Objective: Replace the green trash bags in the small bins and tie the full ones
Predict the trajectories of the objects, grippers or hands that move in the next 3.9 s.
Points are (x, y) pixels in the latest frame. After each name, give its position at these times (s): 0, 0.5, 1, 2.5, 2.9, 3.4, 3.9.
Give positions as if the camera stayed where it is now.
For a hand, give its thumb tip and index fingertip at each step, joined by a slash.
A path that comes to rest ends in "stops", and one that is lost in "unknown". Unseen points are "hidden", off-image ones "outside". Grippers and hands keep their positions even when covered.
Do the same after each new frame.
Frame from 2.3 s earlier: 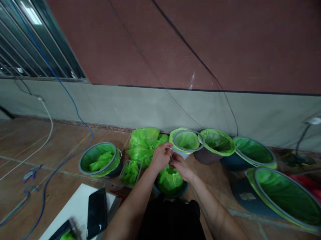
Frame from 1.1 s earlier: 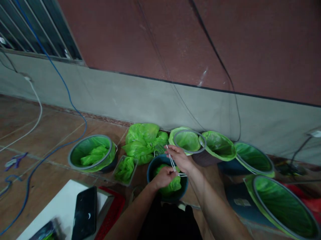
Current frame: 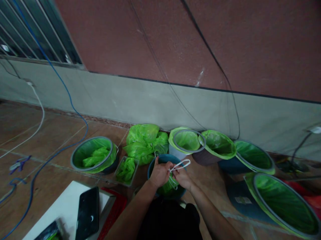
left hand: (169, 172)/(173, 169) (169, 169)/(172, 171) (168, 171)/(168, 175) (162, 166)/(162, 174) (165, 156)/(167, 151) (172, 164)/(172, 167) (177, 175)/(176, 178)
right hand: (169, 169)/(169, 170) (171, 167)/(170, 168) (181, 167)/(182, 172) (178, 171)/(176, 168) (171, 165)/(169, 171) (183, 161)/(180, 157) (171, 158)/(169, 156)

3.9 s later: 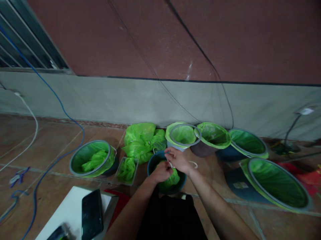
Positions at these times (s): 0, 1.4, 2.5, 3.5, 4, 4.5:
full green trash bag with white drawstring: (171, 179) (169, 179) (167, 178) (165, 168) (140, 149) (136, 138)
left hand: (175, 169)/(174, 173) (165, 163)/(167, 163) (164, 179)/(166, 168) (153, 151)/(153, 151) (137, 155)/(142, 154) (138, 145)/(131, 142)
right hand: (167, 154)/(166, 152) (167, 164)/(165, 168) (172, 177)/(168, 168) (169, 161)/(169, 158) (148, 146)/(146, 145) (148, 143)/(149, 133)

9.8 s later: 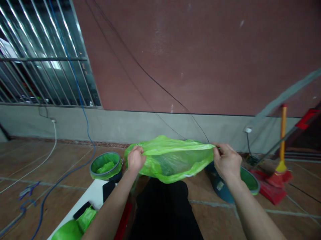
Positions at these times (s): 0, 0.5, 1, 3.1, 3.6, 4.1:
empty green trash bag: (173, 159) (165, 167) (166, 177) (169, 159) (162, 185) (157, 195)
left hand: (142, 156)/(143, 155) (144, 157)/(147, 155) (153, 164)/(154, 159) (135, 166)/(137, 160) (130, 179)/(139, 178) (149, 201)/(149, 196)
right hand: (216, 147)/(212, 144) (196, 179)/(194, 168) (179, 158)/(174, 156) (206, 191)/(199, 186) (195, 232)/(185, 214) (178, 207)/(175, 193)

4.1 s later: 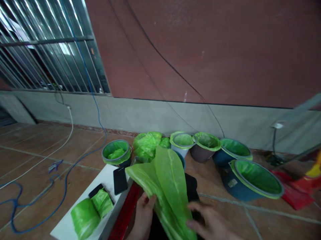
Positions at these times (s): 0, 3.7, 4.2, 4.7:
empty green trash bag: (167, 190) (170, 149) (162, 156) (170, 162)
left hand: (158, 195)/(157, 189) (148, 152)/(148, 155) (160, 158)/(159, 161) (167, 168)/(166, 167)
right hand: (190, 206)/(187, 190) (182, 155)/(185, 144) unknown

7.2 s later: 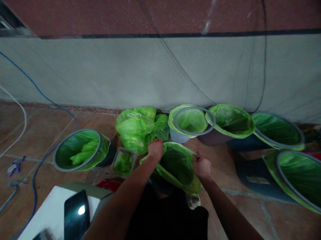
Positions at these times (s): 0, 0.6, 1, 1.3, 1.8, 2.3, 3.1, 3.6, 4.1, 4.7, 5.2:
empty green trash bag: (176, 167) (175, 167) (169, 162) (170, 163) (169, 162) (168, 161) (169, 163) (169, 163) (170, 164) (172, 165) (171, 168)
left hand: (162, 146)/(162, 144) (161, 146)/(162, 143) (148, 142)/(149, 142) (156, 144)/(158, 137) (158, 140)/(159, 142) (156, 142)/(156, 145) (147, 157)/(149, 156) unknown
right hand: (196, 155)/(195, 151) (190, 153)/(190, 151) (187, 148)/(185, 148) (185, 147)/(186, 145) (189, 148)/(188, 150) (186, 146)/(183, 150) unknown

